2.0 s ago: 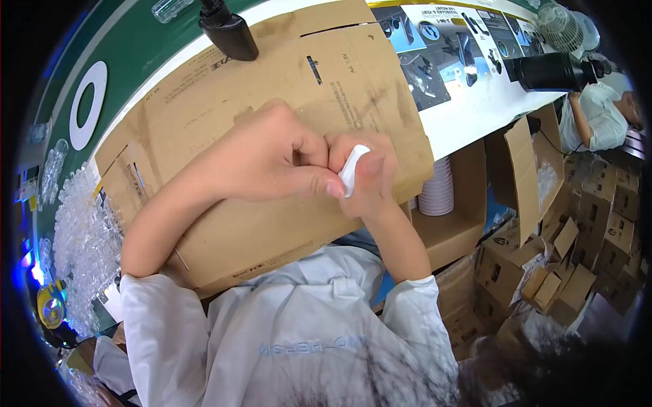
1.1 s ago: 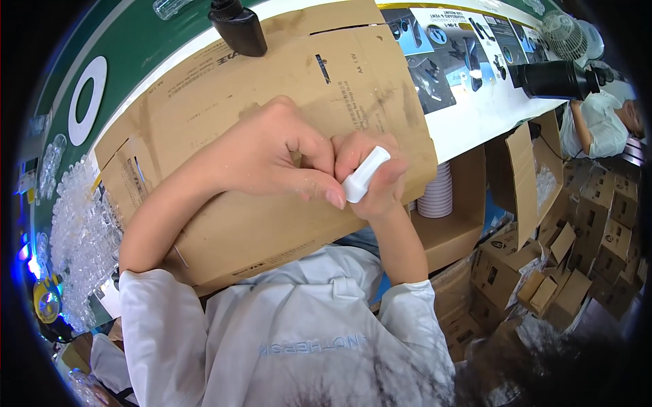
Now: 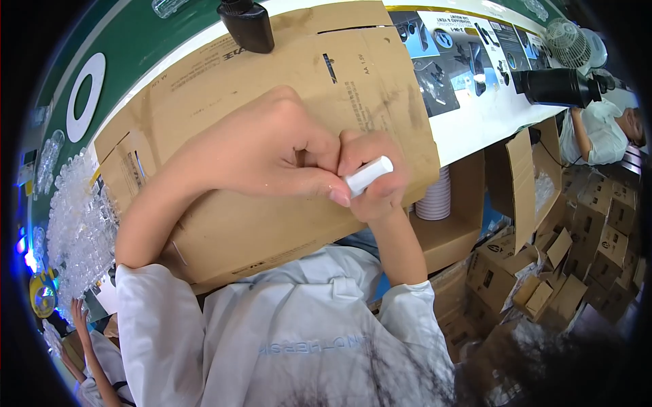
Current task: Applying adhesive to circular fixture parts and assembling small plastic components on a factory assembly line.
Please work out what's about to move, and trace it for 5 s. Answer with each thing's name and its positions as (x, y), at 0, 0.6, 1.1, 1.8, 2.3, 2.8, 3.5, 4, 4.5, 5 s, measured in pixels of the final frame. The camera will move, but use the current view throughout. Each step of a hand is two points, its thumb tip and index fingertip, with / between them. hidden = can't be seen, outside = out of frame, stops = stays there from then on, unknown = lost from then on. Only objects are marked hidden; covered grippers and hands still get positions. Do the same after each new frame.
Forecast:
small white plastic cap: (368, 176) (360, 167) (354, 171) (371, 157) (359, 167) (354, 160) (344, 167) (344, 164) (350, 169) (354, 161)
left hand: (337, 198)/(312, 176) (327, 205)/(314, 182) (326, 204)/(304, 178) (321, 188)/(312, 173) (319, 176)/(302, 159) (325, 193)/(301, 169) (323, 193)/(301, 179) (319, 190)/(297, 169) (325, 190)/(301, 174) (325, 184)/(296, 157)
right hand: (393, 186)/(339, 171) (388, 175)/(338, 154) (373, 179)/(332, 160) (402, 162)/(342, 140) (364, 179)/(334, 134) (370, 173)/(328, 155) (363, 184)/(326, 153) (338, 200)/(317, 158) (366, 190)/(329, 155) (348, 195)/(327, 153)

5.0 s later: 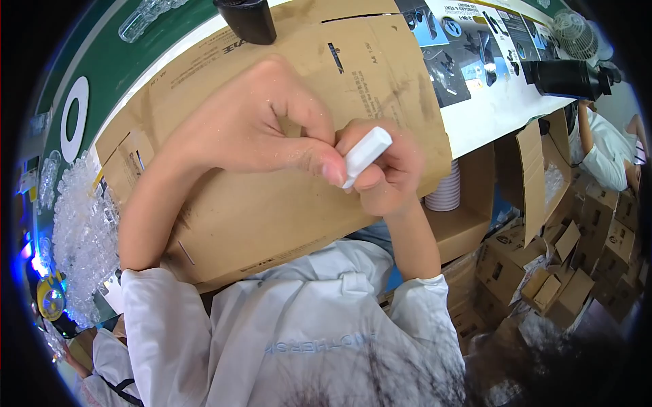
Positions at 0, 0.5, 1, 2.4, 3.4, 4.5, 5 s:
small white plastic cap: (366, 156) (377, 176) (360, 165) (396, 156) (430, 162) (406, 158) (404, 230)
left hand: (335, 180)/(304, 151) (334, 203)/(329, 174) (327, 205)/(326, 163) (347, 188)/(341, 156) (341, 169)/(355, 132) (340, 187)/(363, 135) (377, 109)/(399, 80)
right hand: (360, 193)/(336, 147) (388, 197)/(369, 150) (340, 191)/(374, 158) (338, 177)/(372, 169) (361, 176)/(402, 154) (365, 160)/(379, 172) (362, 179)/(359, 190)

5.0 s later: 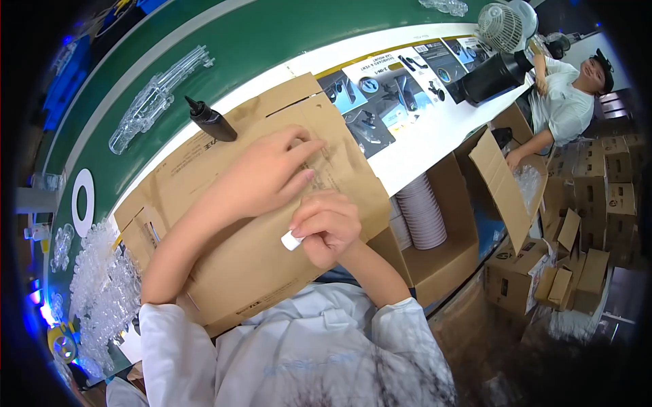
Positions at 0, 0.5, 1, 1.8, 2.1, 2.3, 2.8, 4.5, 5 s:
small white plastic cap: (293, 239) (301, 217) (299, 208) (345, 149) (345, 149) (345, 149) (345, 149) (345, 149) (321, 160)
left hand: (308, 170)/(320, 144) (317, 156)/(315, 127) (291, 177)/(287, 167) (292, 202)/(277, 184) (293, 199)/(274, 175) (299, 201)/(291, 153) (298, 232)/(360, 243) (293, 242)/(283, 242) (294, 213)/(292, 200)
right hand: (306, 223)/(301, 230) (319, 205)/(308, 205) (323, 199)/(314, 197) (436, 178)/(438, 169) (421, 255)/(420, 253) (410, 266)/(409, 263) (361, 260)/(370, 230) (337, 175)/(338, 159) (339, 177)/(340, 163)

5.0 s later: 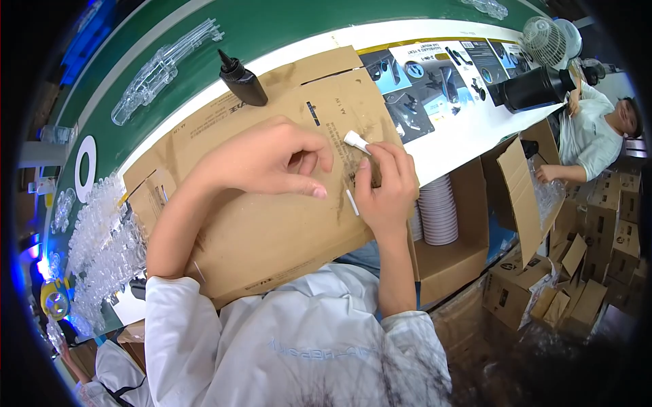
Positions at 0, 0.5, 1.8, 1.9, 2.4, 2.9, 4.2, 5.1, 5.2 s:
small white plastic cap: (358, 142) (359, 142) (354, 189) (354, 192) (342, 213) (345, 211) (345, 206) (349, 207) (350, 207)
left hand: (320, 195)/(319, 180) (331, 156)/(313, 156) (341, 131)/(345, 121) (338, 143)/(346, 136) (334, 155)/(334, 153) (339, 212)/(348, 188) (341, 215)/(353, 197) stops
right hand: (370, 162)/(372, 147) (382, 168)/(383, 152) (356, 198)/(368, 187) (355, 201)/(369, 191) (355, 216)/(365, 222) (361, 216)/(371, 219) (363, 222)/(367, 216) stops

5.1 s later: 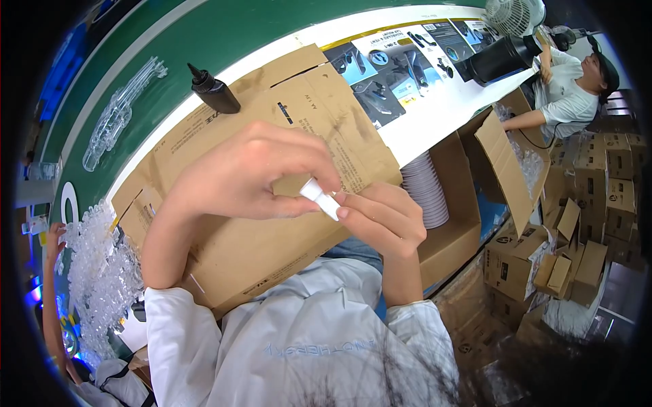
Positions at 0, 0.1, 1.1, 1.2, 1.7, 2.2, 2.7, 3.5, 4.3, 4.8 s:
small white plastic cap: (320, 198) (320, 198) (321, 193) (322, 193) (323, 191) (322, 189) (328, 190) (322, 183) (323, 185) (348, 162)
left hand: (318, 207)/(326, 188) (318, 207)/(326, 188) (317, 205)/(333, 184) (318, 205)/(334, 186) (318, 204)/(333, 187) (319, 202)/(334, 184) (320, 200)/(330, 178) (322, 199)/(330, 177) (319, 207)/(326, 178) (343, 179)/(353, 149)
right hand: (342, 213)/(345, 206) (340, 213)/(343, 206) (341, 211)/(341, 204) (341, 211)/(342, 205) (338, 211)/(342, 205) (338, 209)/(342, 204) (339, 204)/(342, 202) (337, 200)/(339, 195) (339, 204)/(340, 198) (355, 178)/(382, 156)

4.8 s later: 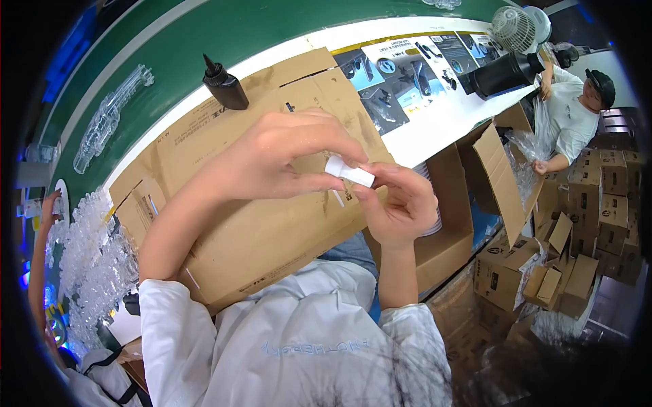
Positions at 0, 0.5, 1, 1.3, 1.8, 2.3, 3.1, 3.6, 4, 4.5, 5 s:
small white plastic cap: (349, 172) (339, 174) (343, 174) (347, 172) (345, 177) (345, 175) (343, 172) (350, 172) (347, 172) (348, 164) (336, 172)
left hand: (343, 188)/(356, 160) (346, 183)/(361, 144) (328, 116)/(339, 107) (329, 136)/(340, 127) (330, 187)/(344, 172) (337, 181)/(342, 172) (329, 179)/(339, 170) (323, 156)/(342, 146) (336, 133)/(327, 131) (338, 158)/(328, 135) (330, 165)/(321, 138)
right hand: (354, 186)/(383, 167) (346, 187)/(371, 180) (350, 186)/(384, 171) (353, 183)/(377, 173) (356, 180)/(373, 179) (357, 179)/(369, 178) (357, 176)/(369, 178) (370, 174)/(379, 175) (370, 176)/(375, 180) (369, 182)/(375, 186) (349, 193)/(356, 195)

